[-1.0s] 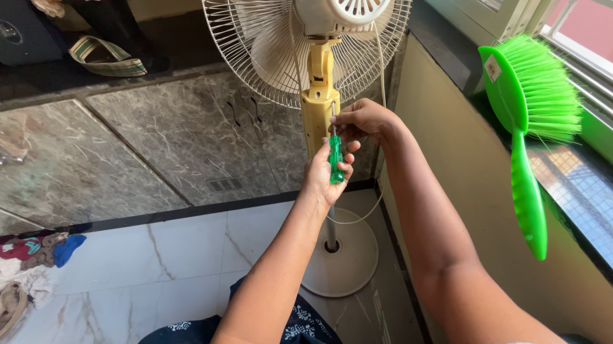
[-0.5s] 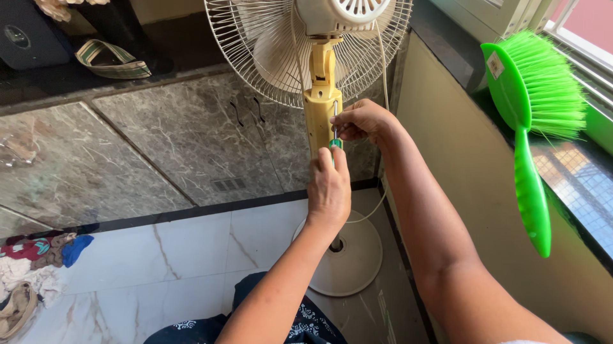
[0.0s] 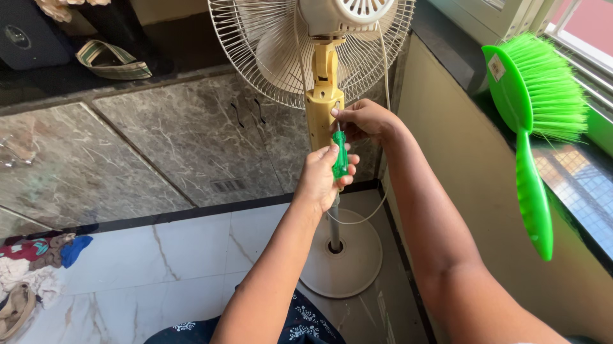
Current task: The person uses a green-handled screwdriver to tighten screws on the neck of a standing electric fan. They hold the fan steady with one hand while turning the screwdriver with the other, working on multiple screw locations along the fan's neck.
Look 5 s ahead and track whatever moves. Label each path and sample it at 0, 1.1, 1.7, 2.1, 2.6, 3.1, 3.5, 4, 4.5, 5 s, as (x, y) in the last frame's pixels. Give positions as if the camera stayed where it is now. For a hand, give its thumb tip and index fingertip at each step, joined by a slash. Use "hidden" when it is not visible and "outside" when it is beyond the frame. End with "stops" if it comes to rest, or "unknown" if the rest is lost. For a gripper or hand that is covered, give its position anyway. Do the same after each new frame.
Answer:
left hand: (333, 145)/(350, 149) (334, 146)/(343, 153) (338, 146)/(347, 150) (347, 160)/(340, 145) (338, 154)/(346, 150) (349, 155)/(326, 136) (343, 153)/(329, 135) (325, 147)/(344, 143) (333, 143)/(346, 140) (337, 145)/(344, 140)
right hand: (332, 113)/(335, 129) (326, 118)/(338, 127) (337, 110)/(332, 119) (333, 111)/(334, 121) (334, 112)/(335, 121) (333, 114)/(334, 121) (332, 114)/(338, 121) (336, 112)/(338, 90) (328, 115)/(341, 93) (343, 110)/(350, 105)

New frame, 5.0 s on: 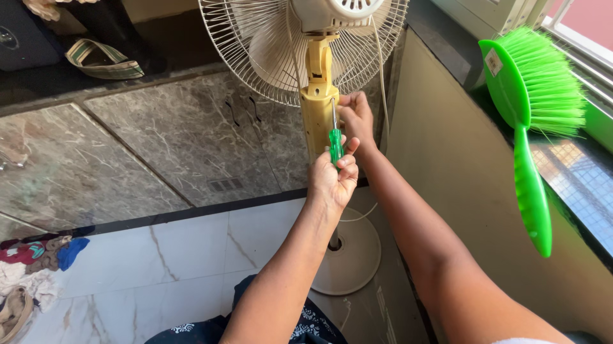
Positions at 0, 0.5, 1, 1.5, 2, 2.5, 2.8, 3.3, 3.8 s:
green-handled screwdriver: (335, 140) (336, 140) (337, 135) (329, 135) (320, 137) (335, 136) stops
left hand: (333, 144)/(341, 139) (338, 143)/(344, 136) (347, 168)/(336, 133) (332, 153)/(320, 129) (318, 136)/(322, 134) (327, 134)/(337, 131) (326, 136)/(339, 129) (323, 135)/(334, 131) (337, 167)/(332, 139)
right hand: (340, 108)/(346, 103) (335, 108)/(331, 118) (335, 107)/(332, 117) (331, 109)/(330, 94) (329, 116)/(330, 106) (325, 114)/(328, 100) (324, 109)/(335, 90) (324, 115)/(325, 103) (324, 113)/(319, 108)

